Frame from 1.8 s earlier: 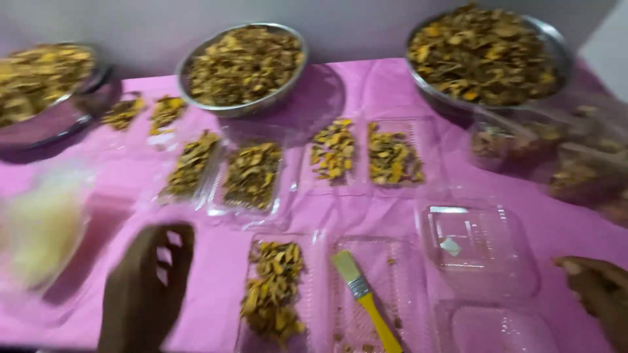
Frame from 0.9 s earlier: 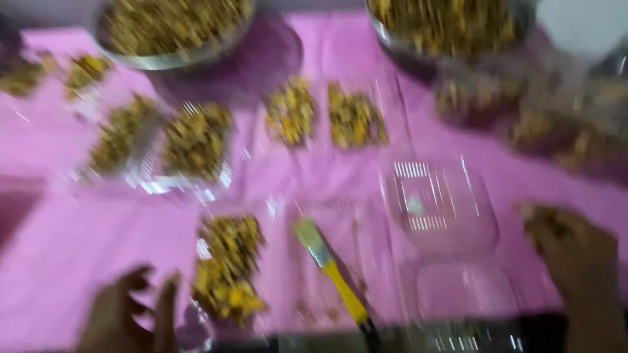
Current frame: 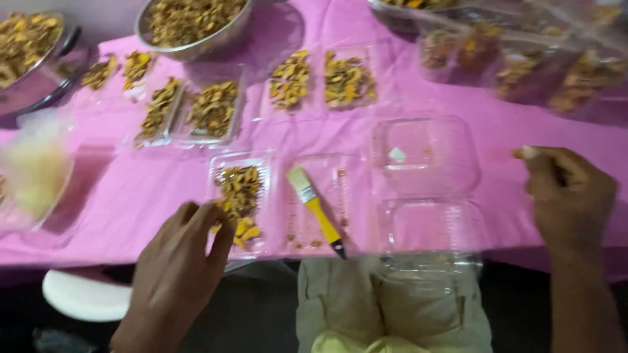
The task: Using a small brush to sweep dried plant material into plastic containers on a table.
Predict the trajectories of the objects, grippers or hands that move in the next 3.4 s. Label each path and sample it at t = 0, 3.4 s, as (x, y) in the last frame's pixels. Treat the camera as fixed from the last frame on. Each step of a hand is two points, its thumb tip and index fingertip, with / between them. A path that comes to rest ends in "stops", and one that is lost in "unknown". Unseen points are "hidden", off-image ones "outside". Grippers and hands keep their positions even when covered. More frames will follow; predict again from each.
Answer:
left hand: (231, 227)/(225, 223) outside
right hand: (530, 151)/(523, 150) (483, 84)/(482, 97)

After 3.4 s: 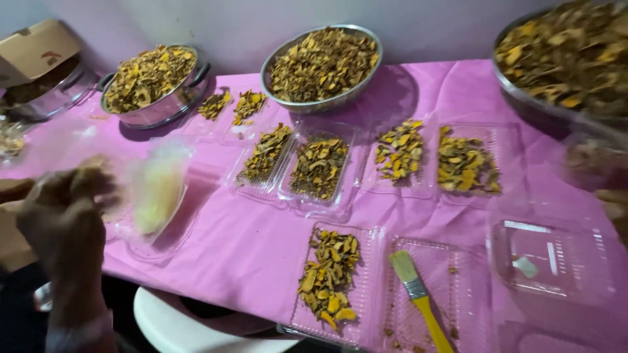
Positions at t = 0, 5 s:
small empty clear zip bag: (74, 157) outside
right hand: (622, 184)/(620, 200) outside

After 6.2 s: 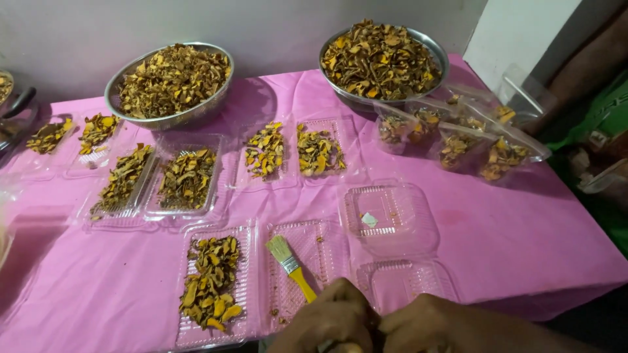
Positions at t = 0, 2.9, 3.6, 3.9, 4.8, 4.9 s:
yellow-handled paintbrush: (300, 280) (300, 280) (300, 280) (300, 280) (303, 276) (321, 258)
small empty clear zip bag: hidden hidden hidden (115, 320) (126, 270) (126, 270)
right hand: outside (431, 303)/(411, 267) (371, 208)/(367, 199) (431, 278)/(414, 253) (310, 295)/(289, 272) (329, 276)/(307, 242)

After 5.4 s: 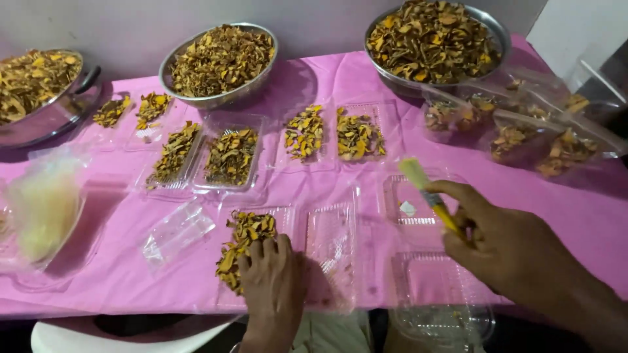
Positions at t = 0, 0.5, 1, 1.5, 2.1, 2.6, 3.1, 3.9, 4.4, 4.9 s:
yellow-handled paintbrush: (444, 214) (501, 230) (492, 252) (486, 257) (468, 267) (466, 260) (390, 246) (492, 216) (529, 267) (570, 302)
open clear clamshell container of dried slices: (298, 255) (285, 276) (278, 267) (287, 250) stops
oblong dried yellow slice: hidden hidden hidden hidden hidden hidden (325, 231) (383, 255) (420, 271) (420, 271)
left hand: (287, 273)/(282, 252) (260, 299)/(271, 272) (264, 302)/(297, 260) (267, 275)/(299, 258) (330, 247)/(334, 223) (335, 236)/(329, 230) (316, 245)/(319, 250) (365, 255)/(363, 257) (368, 264)/(376, 250) (342, 260)/(338, 245)
right hand: (442, 240)/(429, 187) (507, 259)/(494, 205) (503, 283)/(485, 226) (497, 287)/(480, 241) (507, 274)/(468, 283) (460, 288)/(456, 280) (385, 269)/(364, 244) (475, 216)/(462, 195) (522, 262)/(505, 241) (573, 306)/(565, 275)

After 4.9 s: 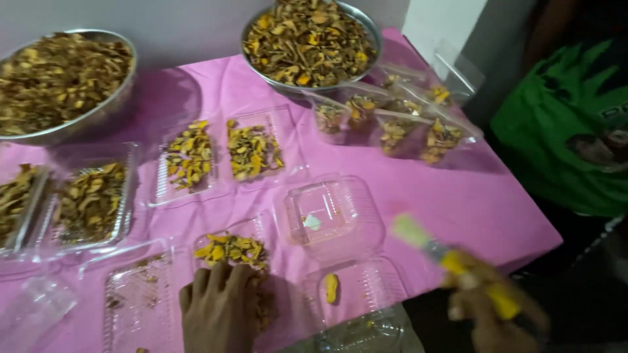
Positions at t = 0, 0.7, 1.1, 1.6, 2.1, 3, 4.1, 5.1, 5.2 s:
yellow-handled paintbrush: (466, 275) (529, 254) (291, 327) (292, 324) (419, 254) (337, 286) (390, 272) (272, 296) (277, 301)
curved dried yellow slice: hidden hidden (171, 317) (175, 331) (311, 332) (311, 332) (311, 332) hidden hidden
left hand: (255, 292)/(248, 276) (232, 285)/(232, 258) (217, 296)/(220, 285) (222, 307)/(222, 301) (316, 294)/(327, 277) (211, 265)/(203, 257) (253, 298)/(267, 262) (216, 278)/(209, 285) (216, 283)/(210, 290)
right hand: (467, 279)/(460, 250) (549, 271)/(537, 237) (299, 343)/(265, 314) (291, 331)/(265, 304) (416, 253)/(395, 226) (333, 304)/(308, 272) (385, 279)/(358, 245) (277, 314)/(251, 284) (275, 321)/(246, 289)

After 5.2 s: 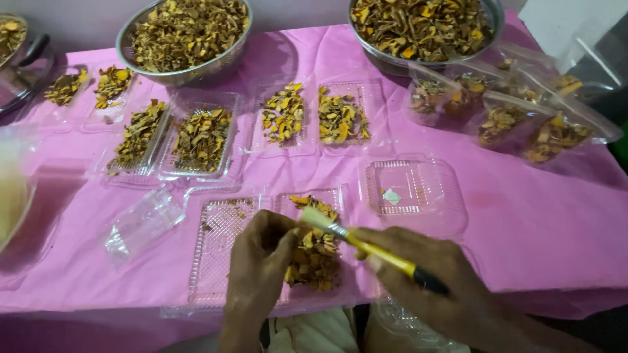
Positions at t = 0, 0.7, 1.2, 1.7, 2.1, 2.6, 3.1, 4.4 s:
yellow-handled paintbrush: (373, 251) (503, 241) (384, 262) (378, 262) (503, 253) (443, 260) (389, 252) (463, 244)
round dried orange slice: (302, 227) (407, 269) (407, 269) (407, 269) (407, 269) (407, 269) hidden hidden
left hand: (302, 229)/(296, 234) (317, 224)/(320, 213) (302, 241)/(302, 224) (295, 239)/(300, 234) (396, 265)/(405, 248) (297, 232)/(297, 198) (302, 230)/(309, 212) (301, 276)/(314, 233)
right hand: (368, 268)/(344, 234) (500, 249)/(469, 212) (385, 278)/(362, 242) (377, 282)/(362, 245) (503, 255)/(480, 221) (438, 271)/(423, 237) (391, 277)/(368, 236) (460, 253)/(437, 221)

